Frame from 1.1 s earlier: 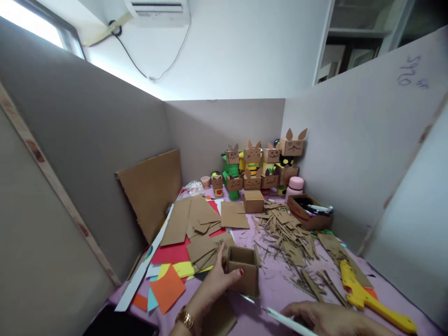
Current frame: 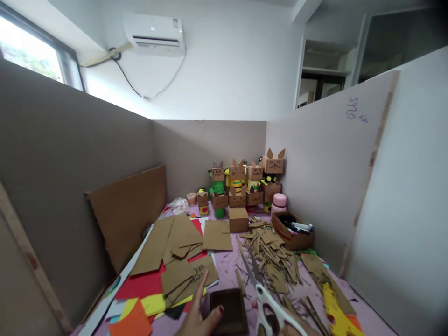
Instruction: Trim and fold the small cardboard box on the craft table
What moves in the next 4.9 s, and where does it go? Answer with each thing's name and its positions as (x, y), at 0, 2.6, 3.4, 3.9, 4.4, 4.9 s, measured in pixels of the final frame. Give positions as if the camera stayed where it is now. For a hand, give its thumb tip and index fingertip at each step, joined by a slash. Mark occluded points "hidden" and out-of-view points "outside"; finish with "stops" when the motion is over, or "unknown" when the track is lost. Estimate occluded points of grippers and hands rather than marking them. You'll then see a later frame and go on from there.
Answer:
small cardboard box: (228, 313) (232, 318) (232, 318) (227, 315) outside outside
white-handled scissors: hidden (276, 275) (265, 277) (272, 284) stops
left hand: (216, 301)/(212, 275) (181, 275)/(186, 279) outside (215, 316)/(214, 295) outside/(196, 327) outside

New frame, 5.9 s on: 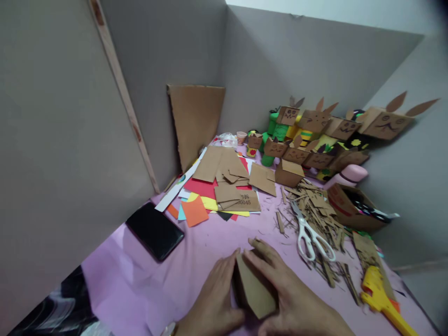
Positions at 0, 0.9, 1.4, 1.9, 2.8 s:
small cardboard box: (255, 285) (257, 271) (279, 276) (278, 277) (292, 272)
left hand: (252, 315)/(246, 253) (251, 296)/(235, 250) (257, 311)/(259, 250) (254, 297)/(256, 249) (246, 300)/(236, 246)
right hand: (262, 334)/(247, 252) (262, 311)/(278, 255) (287, 304)/(299, 259) (286, 298)/(276, 261) (298, 293)/(306, 246)

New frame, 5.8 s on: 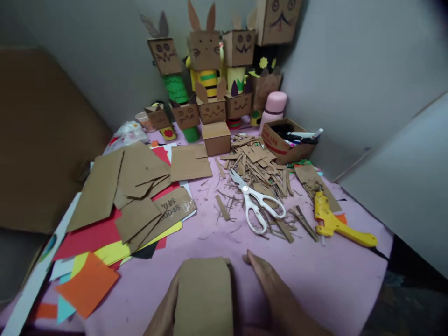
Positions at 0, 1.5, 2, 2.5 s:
narrow cardboard scrap: hidden (300, 258) outside hidden
right hand: outside/(243, 254) (319, 248)/(298, 244) unknown

